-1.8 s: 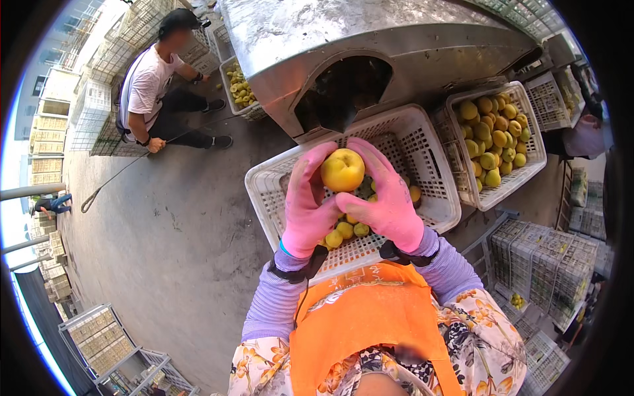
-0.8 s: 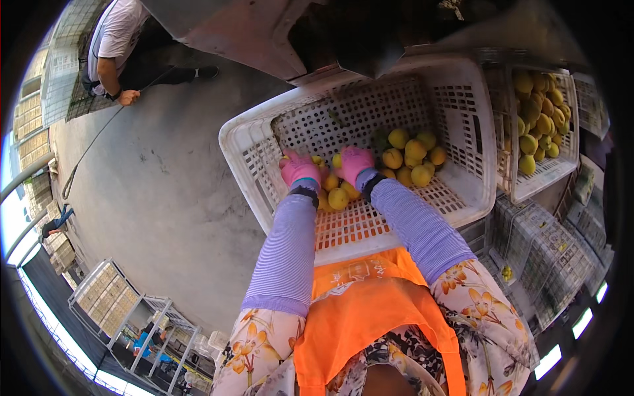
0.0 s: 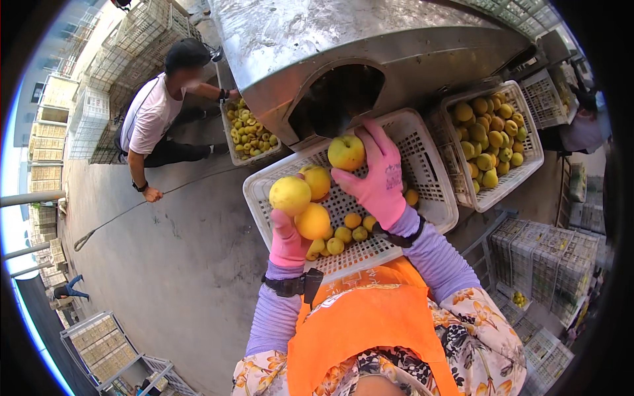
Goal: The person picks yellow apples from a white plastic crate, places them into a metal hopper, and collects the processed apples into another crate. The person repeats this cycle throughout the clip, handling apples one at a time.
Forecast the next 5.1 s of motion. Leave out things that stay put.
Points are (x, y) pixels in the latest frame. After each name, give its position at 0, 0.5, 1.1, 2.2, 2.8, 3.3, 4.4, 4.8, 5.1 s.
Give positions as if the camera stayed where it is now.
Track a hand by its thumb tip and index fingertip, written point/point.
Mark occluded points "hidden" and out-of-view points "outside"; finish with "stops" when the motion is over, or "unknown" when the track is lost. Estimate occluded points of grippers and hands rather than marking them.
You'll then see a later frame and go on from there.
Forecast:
yellow apple: (314, 182) (316, 182) (322, 86) hidden hidden hidden hidden hidden hidden
pale yellow apple: (289, 195) (279, 206) (302, 179) (324, 106) (329, 141) (329, 95) hidden hidden hidden
orange-yellow apple: (312, 221) (303, 228) (308, 217) (315, 182) (331, 177) (326, 163) hidden hidden hidden
yellow-green apple: hidden hidden hidden hidden hidden hidden hidden (364, 189) (346, 198)
orange-yellow apple: hidden hidden hidden hidden hidden hidden (354, 220) (345, 220) (337, 224)
left hand: (270, 215)/(300, 177) (245, 226)/(297, 178) (276, 183)/(315, 173) (291, 174)/(309, 165) (341, 172)/(326, 141) (343, 171)/(325, 148) (359, 233)/(356, 208) (347, 215)/(352, 208) (335, 200)/(347, 191)
right hand: (335, 175)/(354, 130) (318, 213)/(322, 156) (311, 120)/(340, 80) (320, 165)/(340, 110) (327, 163)/(339, 120) (318, 109)/(338, 80) (340, 154)/(347, 139) (366, 201)/(365, 184) (355, 223)/(349, 177)

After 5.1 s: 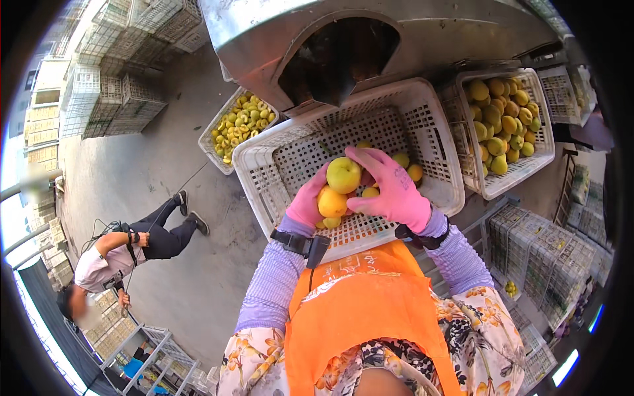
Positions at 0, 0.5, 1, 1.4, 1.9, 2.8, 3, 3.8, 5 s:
yellow-green apple: (344, 175) (329, 143) hidden hidden hidden hidden hidden hidden hidden
orange-yellow apple: (333, 201) (320, 178) (306, 143) (327, 71) hidden hidden hidden hidden hidden
yellow-green apple: hidden hidden hidden hidden (386, 156) (343, 106) (326, 66) hidden hidden
yellow apple: hidden hidden hidden hidden hidden (336, 162) (311, 162) (325, 133) hidden
yellow apple: hidden hidden hidden hidden hidden (332, 204) (309, 212) (321, 192) (323, 130)
left hand: (331, 175)/(346, 165) (331, 160)/(334, 138) (279, 144)/(294, 121) (293, 146)/(288, 131) (351, 149)/(343, 135) (326, 165)/(342, 171) (286, 163)/(321, 165) (304, 149)/(307, 111) (318, 144)/(304, 118)
right hand: (353, 204)/(348, 150) (321, 169)/(337, 109) (308, 120)/(333, 65) (314, 83)/(339, 53) (387, 152)/(397, 141) (335, 127)/(359, 86) (312, 79)/(342, 45) (316, 171)/(348, 113) (312, 152)/(330, 104)

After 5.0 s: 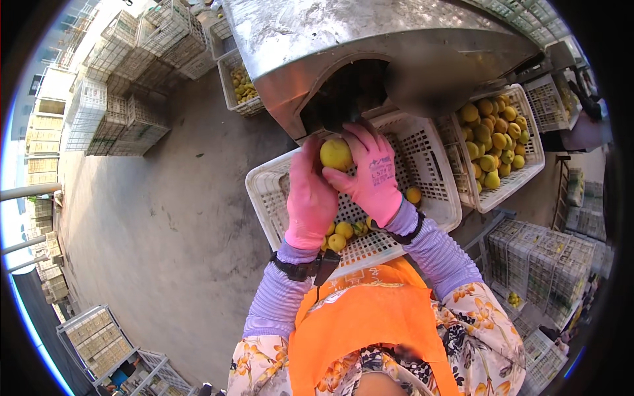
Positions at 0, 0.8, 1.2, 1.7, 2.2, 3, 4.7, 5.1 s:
yellow apple: hidden hidden (392, 194) (375, 185) (355, 141) hidden hidden hidden
yellow apple: hidden hidden (384, 210) (351, 206) (321, 186) (335, 168) hidden hidden
yellow apple: hidden hidden (370, 219) (347, 237) (328, 228) (332, 216) hidden hidden
yellow apple: hidden hidden hidden hidden hidden hidden (393, 176) (367, 183)
left hand: (333, 166)/(320, 143) (389, 229)/(393, 205) (375, 209)/(375, 197) (335, 197)/(350, 185) (296, 182)/(322, 166) (314, 165)/(334, 149) (381, 228)/(384, 212) (353, 201)/(354, 188)
right hand: (325, 175)/(342, 131) (415, 198)/(412, 192) (393, 204)/(389, 188) (377, 204)/(369, 166) (344, 158)/(360, 117) (335, 196)/(337, 138) (391, 177)/(391, 162) (367, 202)/(367, 166)

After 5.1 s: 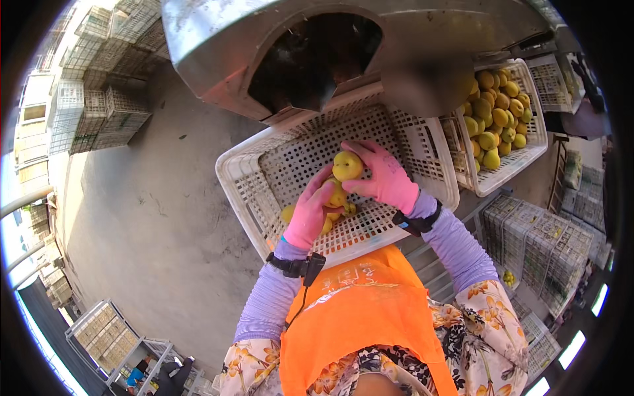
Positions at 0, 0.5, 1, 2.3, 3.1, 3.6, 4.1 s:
yellow apple: (347, 165) (301, 68) (290, 93) hidden hidden hidden hidden
yellow apple: (334, 193) (286, 180) (294, 165) hidden hidden hidden hidden
yellow apple: hidden hidden hidden hidden (370, 176) (313, 112) hidden
yellow apple: hidden hidden hidden hidden hidden (307, 186) (282, 170)
pale yellow apple: hidden hidden hidden hidden hidden (299, 222) (271, 200)
left hand: (332, 186)/(334, 169) (288, 198)/(274, 152) (308, 170)/(268, 157) (396, 193)/(396, 187) (314, 213)/(313, 197) (315, 193)/(302, 176) (301, 193)/(256, 153)
right hand: (347, 187)/(346, 145) (287, 83)/(311, 45) (282, 197)/(302, 139) (402, 160)/(390, 145) (373, 201)/(362, 152) (308, 136)/(321, 85) (267, 72)/(290, 32)

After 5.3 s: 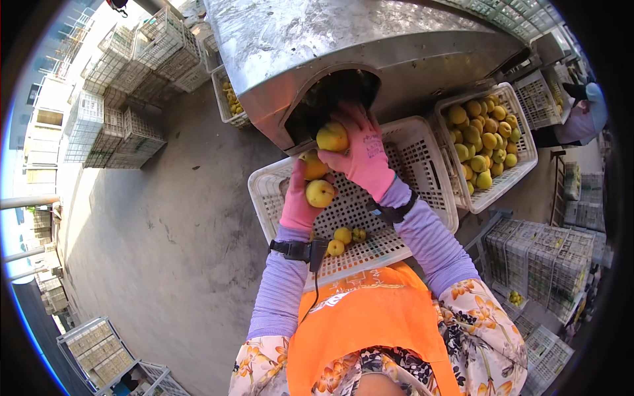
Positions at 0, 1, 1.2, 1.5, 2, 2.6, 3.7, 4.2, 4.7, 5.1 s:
yellow apple: (313, 164) (326, 125) (318, 101) hidden hidden hidden hidden hidden hidden hidden
pale yellow apple: (320, 193) (316, 190) (311, 179) (309, 179) (320, 159) hidden hidden hidden hidden hidden
yellow apple: hidden hidden hidden hidden hidden hidden (310, 177) (301, 175) (322, 113) hidden
yellow apple: hidden hidden hidden hidden hidden hidden (322, 215) (299, 200) (308, 197) (303, 184)
left hand: (294, 162)/(319, 157) (299, 163)/(314, 152) (314, 177)/(311, 160) (295, 179)/(299, 153) (309, 172)/(304, 146) (353, 243)/(349, 221) (312, 190)/(293, 163) (317, 188)/(277, 160) (308, 182)/(283, 164) (306, 179)/(302, 162)
right hand: (321, 154)/(333, 114) (315, 141)/(330, 106) (305, 105)/(319, 81) (311, 132)/(329, 96) (312, 172)/(329, 132) (324, 124)/(334, 109) (331, 173)/(352, 126) (302, 124)/(329, 80) (311, 127)/(336, 94) (301, 142)/(329, 93)

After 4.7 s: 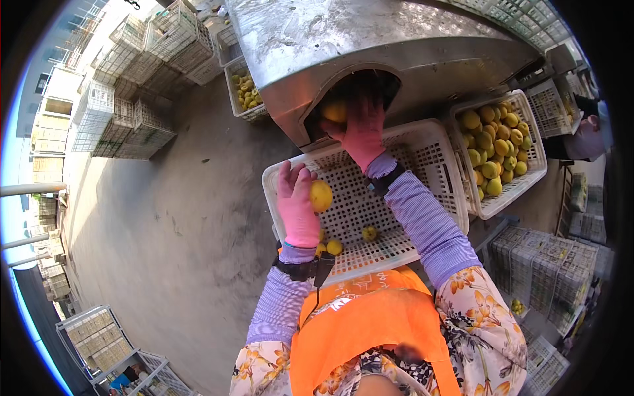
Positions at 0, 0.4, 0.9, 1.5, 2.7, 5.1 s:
yellow apple: (319, 195) (314, 182) (332, 102) hidden hidden hidden
spotted yellow-green apple: (369, 234) (369, 234) (369, 234) hidden (355, 176) hidden
yellow apple: hidden (316, 236) (316, 236) hidden (312, 186) hidden
orange-yellow apple: (320, 248) (320, 248) (320, 248) hidden (335, 203) hidden
yellow apple: (335, 247) (335, 247) (335, 247) (335, 247) (335, 247) (317, 248)
left hand: (319, 180)/(294, 161) (318, 177)/(313, 160) (298, 198)/(289, 182) (334, 250)/(325, 236) (278, 188)/(329, 168) (238, 234)/(258, 223)
right hand: (323, 125)/(349, 93) (314, 139)/(343, 92) (315, 115)/(340, 83) (361, 233)/(372, 227) (342, 194)/(360, 144) (314, 235)/(313, 223)

